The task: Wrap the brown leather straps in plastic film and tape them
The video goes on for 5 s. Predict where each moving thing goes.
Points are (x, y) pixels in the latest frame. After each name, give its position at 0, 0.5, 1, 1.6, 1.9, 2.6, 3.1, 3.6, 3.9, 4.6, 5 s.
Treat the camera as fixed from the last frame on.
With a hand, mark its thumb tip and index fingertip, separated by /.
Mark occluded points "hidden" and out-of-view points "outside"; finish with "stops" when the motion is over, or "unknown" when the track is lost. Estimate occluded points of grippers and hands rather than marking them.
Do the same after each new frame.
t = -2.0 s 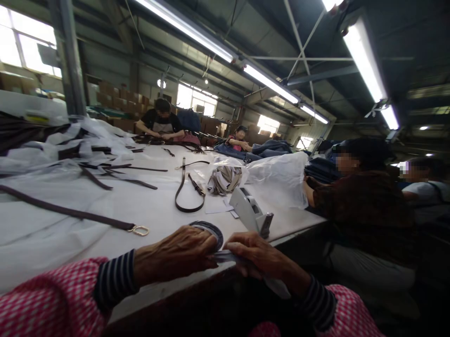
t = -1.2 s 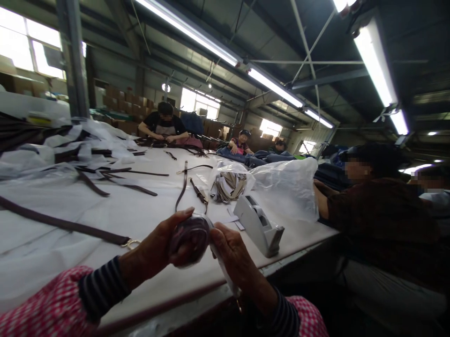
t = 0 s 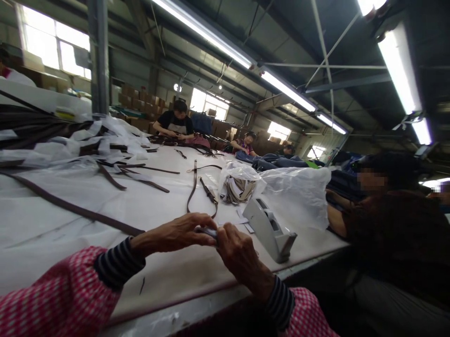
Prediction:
coiled strap wrapped in plastic film: (208, 232) (214, 253) (215, 245) (205, 223) (193, 203) (197, 211) (198, 213) (209, 233) (208, 239) (204, 243) (202, 244)
white paper strip: hidden hidden hidden hidden (222, 218) (219, 230) (217, 225) (212, 235) hidden hidden hidden
left hand: (216, 241)/(216, 236) (202, 258)/(203, 263) (208, 254)/(213, 248) (207, 227)/(197, 233) (199, 197)/(194, 206) (201, 201)/(202, 208) (204, 203)/(200, 211) (204, 241)/(202, 242) (204, 252)/(204, 252) (208, 252)/(205, 242) (207, 248)/(204, 237)
right hand: (220, 239)/(217, 241) (224, 271)/(216, 247) (213, 252)/(214, 247) (229, 224)/(231, 221) (226, 224)/(228, 219) (209, 221)/(216, 227) (222, 223)/(222, 206) (216, 242)/(209, 246) (209, 253)/(207, 257) (211, 250)/(209, 236) (207, 249)/(202, 245)

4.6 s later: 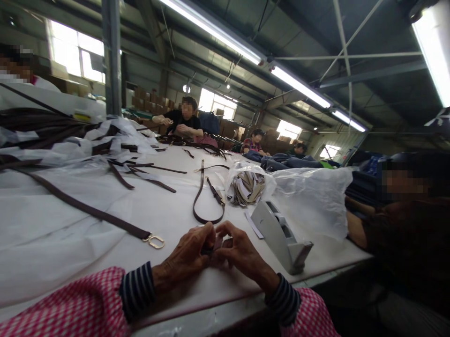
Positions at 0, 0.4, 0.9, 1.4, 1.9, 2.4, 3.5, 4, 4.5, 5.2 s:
coiled strap wrapped in plastic film: (210, 248) (208, 249) (209, 245) (209, 245) (214, 236) (216, 244) (217, 245) (217, 244) (218, 243) (216, 239)
white paper strip: hidden hidden (212, 239) (212, 249) (215, 236) (212, 255) (213, 253) (212, 252) (213, 253) (215, 242)
left hand: (214, 259)/(211, 247) (213, 254)/(210, 241) (218, 258)/(220, 256) (215, 259)/(222, 253) (216, 252)/(214, 255) (216, 255)/(212, 256) (214, 255)/(213, 255) (211, 256)/(211, 253) (212, 255)/(212, 252) (219, 245)/(210, 247)
right hand: (217, 256)/(215, 241) (213, 255)/(207, 250) (214, 249)/(212, 253) (215, 247)/(212, 252) (216, 250)/(213, 256) (218, 275)/(208, 255) (308, 233)/(306, 236) (304, 238)/(307, 243) (314, 251)/(316, 259) (305, 251)/(318, 265)

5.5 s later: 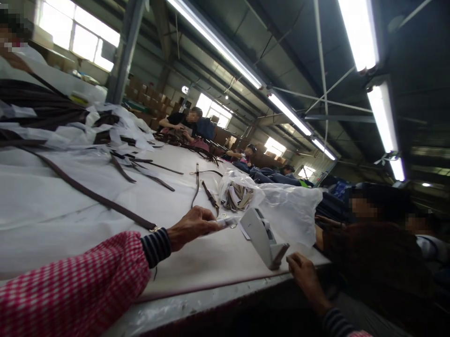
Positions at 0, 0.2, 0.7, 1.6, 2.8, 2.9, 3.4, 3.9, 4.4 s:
coiled strap wrapped in plastic film: (225, 223) (226, 227) (223, 237) (220, 236) (218, 237) (218, 236) (218, 233) (227, 232) (225, 237)
left hand: (227, 227)/(217, 233) (226, 230)/(216, 236) (222, 241)/(217, 240) (218, 240)/(212, 241) (212, 245)/(211, 244) (211, 244)/(211, 243) (216, 239)/(214, 241) (229, 237)/(223, 239) (231, 235)/(222, 240)
right hand: (285, 261)/(292, 272) (285, 273)/(288, 288) (226, 243)/(226, 259) (225, 237)/(224, 249) (221, 238)/(222, 256) (220, 238)/(222, 255) (221, 232)/(223, 250) (232, 232)/(226, 245) (238, 241)/(238, 248)

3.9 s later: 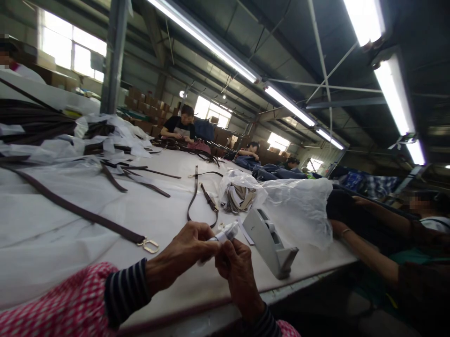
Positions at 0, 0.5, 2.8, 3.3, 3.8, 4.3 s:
brown leather strap with buckle: (201, 206) (201, 206) (201, 206) (201, 206) (201, 206) (192, 209)
right hand: (226, 239)/(222, 254) (235, 248)/(236, 256) (222, 254)/(219, 258) (222, 253)/(220, 259) (220, 249)/(217, 248) (203, 227)/(199, 233)

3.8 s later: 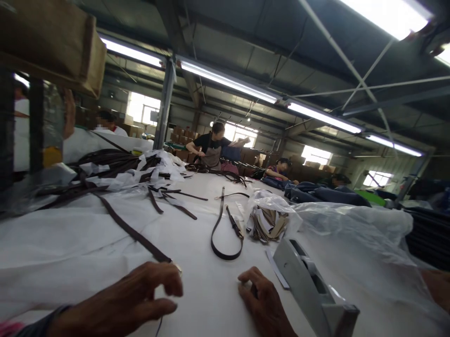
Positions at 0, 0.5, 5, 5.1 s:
brown leather strap with buckle: (227, 238) (216, 235) (221, 241) (221, 241)
left hand: (177, 296)/(184, 289) (215, 284)/(221, 286) outside outside
right hand: (244, 287)/(240, 285) (226, 255)/(222, 262) outside outside

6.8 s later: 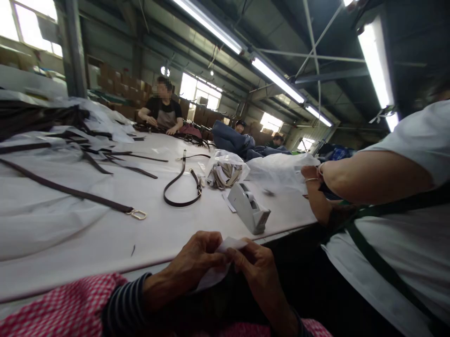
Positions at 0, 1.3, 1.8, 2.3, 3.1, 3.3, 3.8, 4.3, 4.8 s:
brown leather strap with buckle: (183, 189) (178, 172) (240, 192) (261, 190) (257, 195) (258, 196) (273, 202) (279, 215) (266, 221)
plastic film sleeve: (221, 257) (179, 249) (207, 272) (216, 286) (214, 290) (214, 288) (224, 290) (236, 300) (230, 294)
left hand: (229, 261)/(224, 259) (188, 231)/(189, 239) (205, 281)/(198, 296) (217, 292)/(214, 306) (218, 301)/(215, 309) (219, 299)/(218, 305) (224, 297)/(221, 302) (245, 323)/(237, 320) (251, 318)/(248, 307)
right hand: (229, 248)/(232, 260) (181, 186)/(183, 186) (246, 171)/(242, 181) (262, 175)/(255, 185) (255, 183)/(250, 191) (258, 182)/(252, 191) (277, 183)/(269, 193) (283, 201)/(272, 208) (269, 212)/(261, 217)

